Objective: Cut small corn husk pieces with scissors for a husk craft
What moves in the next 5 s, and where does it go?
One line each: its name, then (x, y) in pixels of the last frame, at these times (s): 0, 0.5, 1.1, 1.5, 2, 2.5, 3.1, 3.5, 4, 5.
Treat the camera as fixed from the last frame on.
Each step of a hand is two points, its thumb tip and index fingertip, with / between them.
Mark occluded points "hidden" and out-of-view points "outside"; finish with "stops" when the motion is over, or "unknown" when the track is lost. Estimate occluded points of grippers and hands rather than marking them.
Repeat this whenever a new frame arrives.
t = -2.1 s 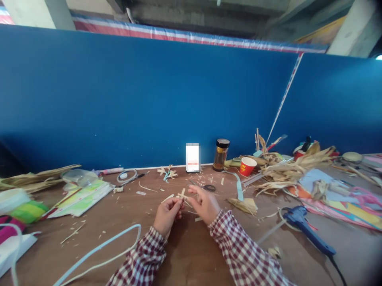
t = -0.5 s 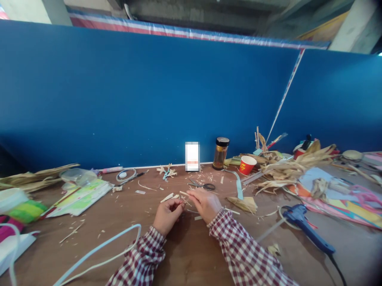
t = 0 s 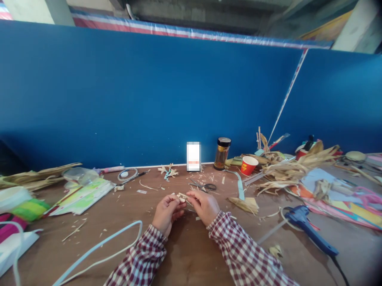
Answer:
long thin wooden stick: (189, 197) (187, 199) (186, 200) (210, 181) (188, 199) (206, 184) (199, 187) (200, 187) (200, 187) (188, 202)
small corn husk strip: (181, 199) (185, 196) (184, 199) (193, 199) (184, 199) (182, 191) (169, 197) stops
small corn husk strip: (198, 218) (198, 218) (198, 218) (198, 218) (198, 218) (198, 218) (198, 218) (198, 218) (201, 208) (187, 200)
left hand: (182, 198)/(178, 200) (187, 203)/(187, 205) (189, 204)/(188, 206) (191, 205)/(189, 210) (189, 203)/(189, 205) (179, 198)/(180, 200) (164, 196)/(166, 193) (193, 214)/(194, 215) (195, 212)/(196, 214) (189, 204)/(187, 205)
right hand: (190, 198)/(186, 195) (187, 201)/(185, 197) (187, 201)/(184, 198) (209, 184)/(206, 184) (188, 199)/(185, 202) (207, 186)/(204, 187) (203, 189)/(200, 189) (203, 189)/(200, 189) (203, 189)/(199, 188) (188, 201)/(185, 203)

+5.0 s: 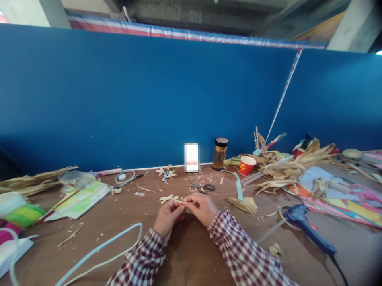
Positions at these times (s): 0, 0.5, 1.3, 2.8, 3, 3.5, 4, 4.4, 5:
long thin wooden stick: (186, 203) (198, 188) (188, 203) (204, 185) (193, 195) (191, 203) (187, 200) stops
small corn husk strip: (183, 203) (184, 196) (185, 205) (193, 202) (185, 205) (180, 200) (180, 197) (183, 204) (184, 205)
left hand: (187, 205)/(185, 207) (186, 203)/(184, 203) (189, 207)/(186, 212) (190, 208)/(190, 213) (190, 208)/(189, 211) (182, 201)/(181, 202) (181, 201)/(179, 195) (187, 205)/(188, 205) (188, 205)/(187, 213)
right hand: (186, 203)/(183, 205) (202, 187)/(200, 179) (187, 202)/(182, 203) (203, 187)/(201, 189) (192, 196)/(190, 194) (186, 206)/(185, 202) (187, 202)/(184, 193) (187, 201)/(185, 203) (187, 201)/(183, 204)

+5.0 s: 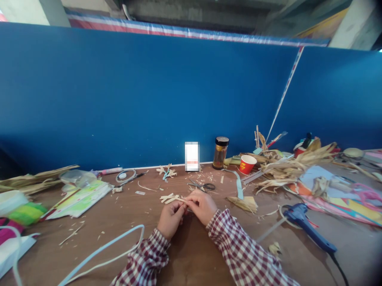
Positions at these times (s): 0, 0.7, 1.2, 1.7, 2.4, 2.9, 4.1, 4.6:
long thin wooden stick: (186, 201) (184, 202) (186, 199) (202, 184) (212, 184) (226, 199) stops
small corn husk strip: (184, 203) (183, 202) (185, 202) (180, 193) (169, 192) (168, 190) (182, 206) (182, 206)
left hand: (188, 204)/(187, 212) (188, 204)/(188, 210) (190, 203)/(188, 210) (181, 199)/(182, 197) (171, 195)/(170, 194) (170, 195)/(170, 195) (171, 204)/(175, 201) (172, 204)/(174, 203)
right hand: (187, 200)/(183, 202) (186, 202)/(182, 200) (187, 198)/(183, 201) (208, 185)/(203, 183) (214, 185)/(209, 181) (187, 197)/(183, 197) (185, 202)/(182, 204) (184, 203)/(182, 199)

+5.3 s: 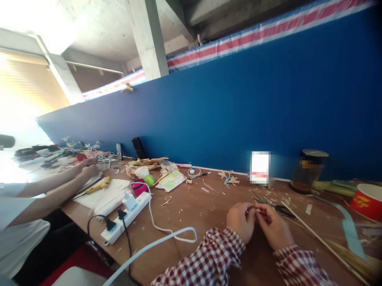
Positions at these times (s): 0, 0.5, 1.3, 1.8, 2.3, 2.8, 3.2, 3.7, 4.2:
long thin wooden stick: (316, 237) (316, 237) (302, 224) (294, 218) (295, 208) (273, 215) (269, 215) (274, 229) (274, 229)
left hand: (252, 211)/(256, 207) (250, 217)/(255, 211) (252, 217)/(256, 216) stops

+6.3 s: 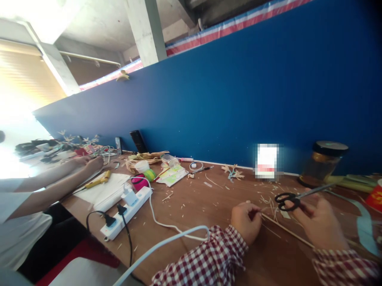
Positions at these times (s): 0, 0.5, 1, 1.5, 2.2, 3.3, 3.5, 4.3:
black-handled scissors: hidden (282, 198) (270, 223) (274, 223) (266, 222) (267, 226) (271, 226) (267, 225)
small corn husk strip: (263, 210) (246, 195) (234, 187) (249, 196) (250, 198) (243, 194) (240, 193) (245, 196)
left hand: (259, 213)/(264, 212) (250, 197)/(248, 197) (238, 189)/(235, 188) (253, 199)/(248, 198) (254, 200)/(250, 201) (245, 195)/(242, 194) (242, 195)/(238, 192) (246, 197)/(242, 194)

